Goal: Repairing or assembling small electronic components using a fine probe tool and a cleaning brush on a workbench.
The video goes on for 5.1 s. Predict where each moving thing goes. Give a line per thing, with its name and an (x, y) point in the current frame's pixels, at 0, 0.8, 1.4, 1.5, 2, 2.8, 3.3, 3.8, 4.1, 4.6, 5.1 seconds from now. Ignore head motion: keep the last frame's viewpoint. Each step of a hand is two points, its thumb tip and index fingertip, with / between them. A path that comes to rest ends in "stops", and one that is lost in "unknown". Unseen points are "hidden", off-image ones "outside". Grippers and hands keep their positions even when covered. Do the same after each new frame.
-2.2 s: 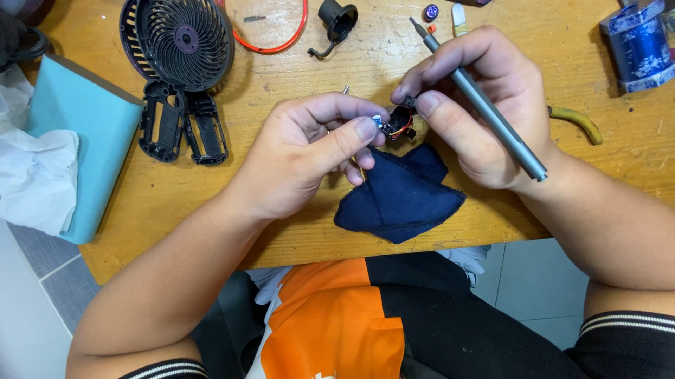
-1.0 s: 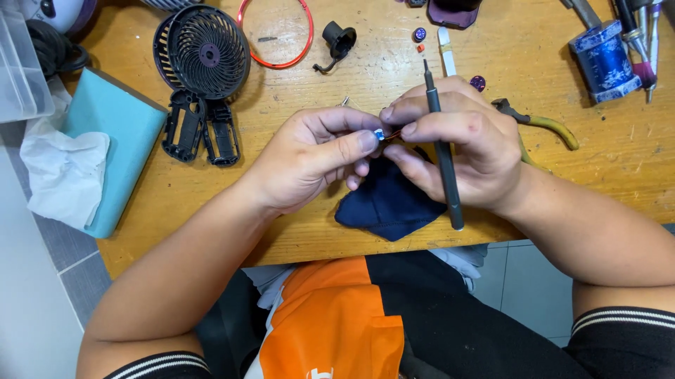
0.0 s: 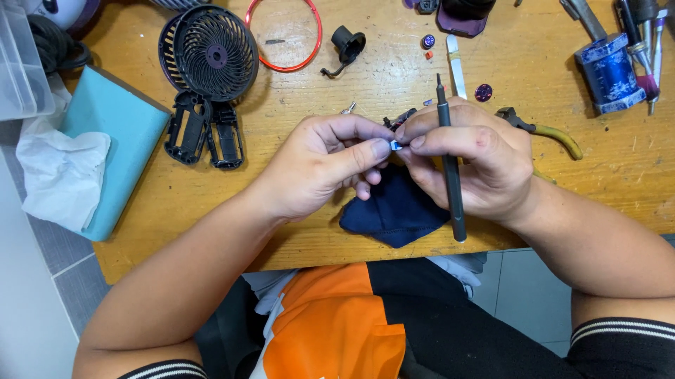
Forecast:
gray precision screwdriver: (450, 164) (446, 164) (436, 159) (434, 159) (439, 164) (476, 158) (473, 159) (472, 157) (472, 155) (466, 144) (475, 150)
small white switch housing: (394, 145) (395, 144) (392, 144) (392, 144) (394, 146) (387, 164) (392, 161) (393, 156) (393, 152) (361, 101) (379, 127)
tiny blue switch plunger: (397, 147) (397, 147) (395, 147) (395, 147) (397, 151) (417, 149) (416, 151) (415, 150) (414, 146) (411, 136) (416, 141)
left hand: (384, 151)/(394, 141) (383, 151)/(396, 143) (387, 154)/(396, 144) (386, 155)/(396, 145) (387, 156)/(395, 150) (378, 170)/(391, 161) (382, 168)/(394, 157) (383, 163)/(392, 154) (380, 161)/(391, 150) (352, 111)/(353, 102) (371, 136)/(378, 130)
right hand: (398, 154)/(419, 145) (400, 158)/(412, 148) (399, 161)/(403, 149) (407, 157)/(406, 153) (408, 159)/(412, 160) (415, 157)/(461, 154) (414, 156)/(458, 155) (415, 157)/(460, 155) (410, 153)/(455, 153) (410, 141)/(446, 141) (413, 149)/(454, 154)

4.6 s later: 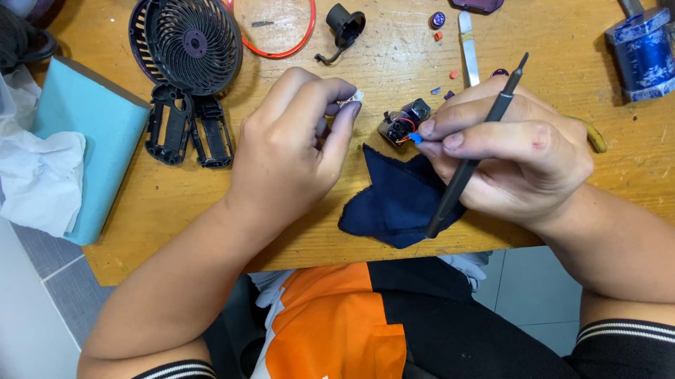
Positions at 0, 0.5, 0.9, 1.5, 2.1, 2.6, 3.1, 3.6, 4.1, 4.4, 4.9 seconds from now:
gray precision screwdriver: (478, 147) (487, 156) (485, 179) (463, 173) (456, 176) (454, 174) (450, 167) (445, 168) (440, 170) (443, 174) (450, 183)
small white switch housing: (358, 96) (377, 127) (394, 150) (399, 153) (399, 148) (400, 147) (400, 148) (397, 156) (394, 160) (396, 162) (402, 167)
tiny blue switch plunger: (415, 138) (420, 144) (416, 163) (403, 159) (402, 154) (402, 153) (400, 153) (397, 158) (397, 163) (400, 164) (396, 167)
left hand: (348, 106)/(349, 97) (368, 138)/(377, 129) (382, 161)/(392, 149) (388, 163)/(399, 152) (390, 160)/(398, 149) (390, 158)/(398, 147) (389, 159)/(399, 148) (383, 157)/(400, 147) (385, 160)/(385, 155) (387, 163)/(388, 160) (389, 166)/(393, 159)
right hand: (412, 142)/(454, 145) (416, 152)/(463, 160) (414, 170)/(457, 177) (409, 173)/(435, 172) (435, 167)/(423, 170) (430, 166)/(421, 169) (412, 161)/(414, 163) (404, 170)/(412, 165) (404, 170)/(405, 166) (399, 174)/(410, 168) (398, 173)/(426, 166)

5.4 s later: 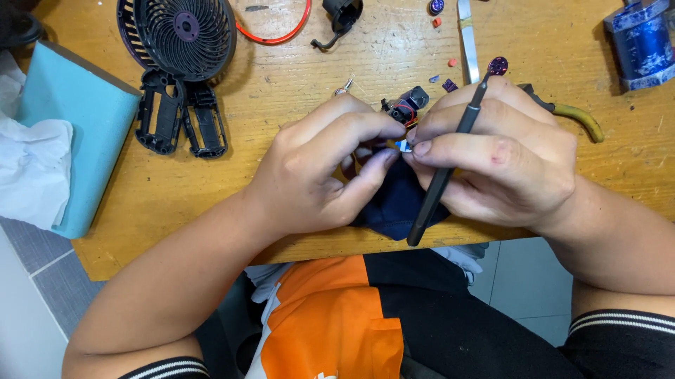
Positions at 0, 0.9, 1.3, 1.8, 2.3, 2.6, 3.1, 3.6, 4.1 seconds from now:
gray precision screwdriver: (449, 160) (450, 162) (593, 116) (531, 78) (503, 106) stops
pink-bristled cleaning brush: hidden hidden hidden outside outside outside outside (508, 87) (500, 61)
small white switch housing: (404, 145) (403, 148) (379, 133) (370, 134) (367, 131) (370, 124) (381, 123) (385, 121) (392, 123)
tiny blue switch plunger: (398, 145) (398, 148) (380, 133) (371, 135) (368, 131) (369, 126) (382, 123) (388, 124) (393, 124)
left hand: (392, 153)/(399, 130) (393, 152)/(398, 141) (371, 135)/(368, 133) (366, 134)/(362, 132) (362, 132)/(357, 131) (365, 129)/(362, 127) (373, 130)/(370, 130) (380, 130)/(380, 125) (381, 131)/(383, 123)
right hand: (407, 153)/(420, 150) (401, 152)/(422, 150) (555, 67)/(583, 27) (588, 69)/(545, 46) outside outside outside (555, 92)/(564, 50) (540, 47)/(556, 22)

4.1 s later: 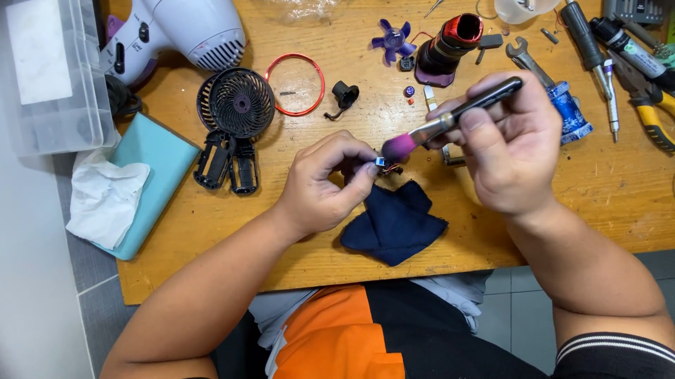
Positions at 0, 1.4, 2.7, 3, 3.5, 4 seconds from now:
pink-bristled cleaning brush: (448, 120) (460, 123) (443, 138) (443, 136) (468, 114) (531, 89)
right hand: (468, 110)/(475, 97) (480, 122)/(496, 104) (460, 137)/(475, 116) (462, 132)/(471, 112) (491, 107)/(502, 92) (538, 74)/(544, 33)

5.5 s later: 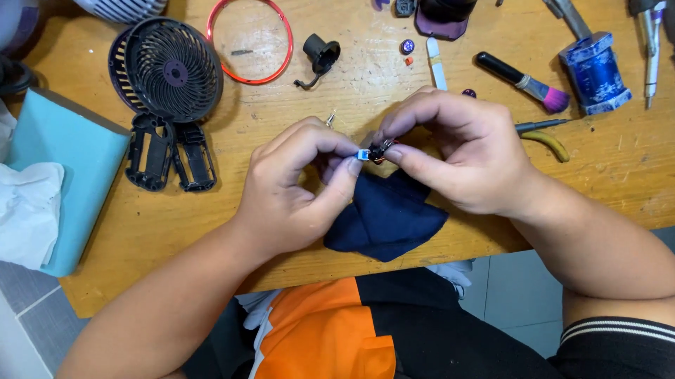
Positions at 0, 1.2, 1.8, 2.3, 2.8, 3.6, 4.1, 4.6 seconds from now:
small white switch housing: (364, 155) (361, 155) (363, 156) (371, 164) stops
tiny blue switch plunger: (365, 155) (362, 155) (363, 156) (367, 165) stops
right hand: (390, 155)/(387, 131) (392, 162)/(392, 125) (385, 155)/(403, 125) (388, 169)/(404, 131) (384, 168)/(399, 139) (391, 167)/(390, 151) (392, 164)/(387, 147) (399, 165)/(392, 147)

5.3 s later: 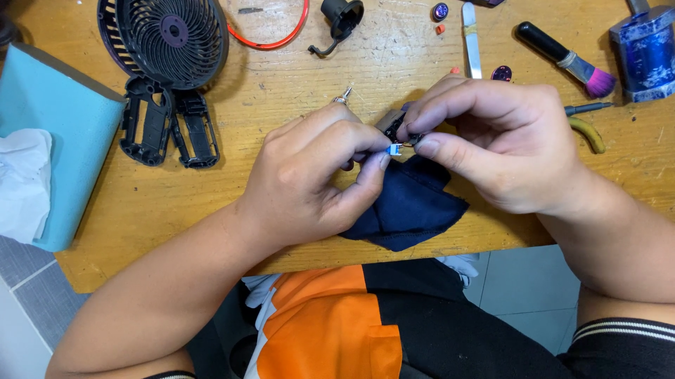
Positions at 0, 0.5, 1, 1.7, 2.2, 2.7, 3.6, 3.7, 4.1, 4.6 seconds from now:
right hand: (421, 144)/(417, 128) (407, 153)/(430, 123) (402, 152)/(426, 131) (401, 148)/(427, 136) (402, 145)/(423, 136) (398, 147)/(426, 133) (392, 153)/(416, 136) (392, 151)/(414, 129) (399, 148)/(407, 145) (402, 146)/(410, 140)

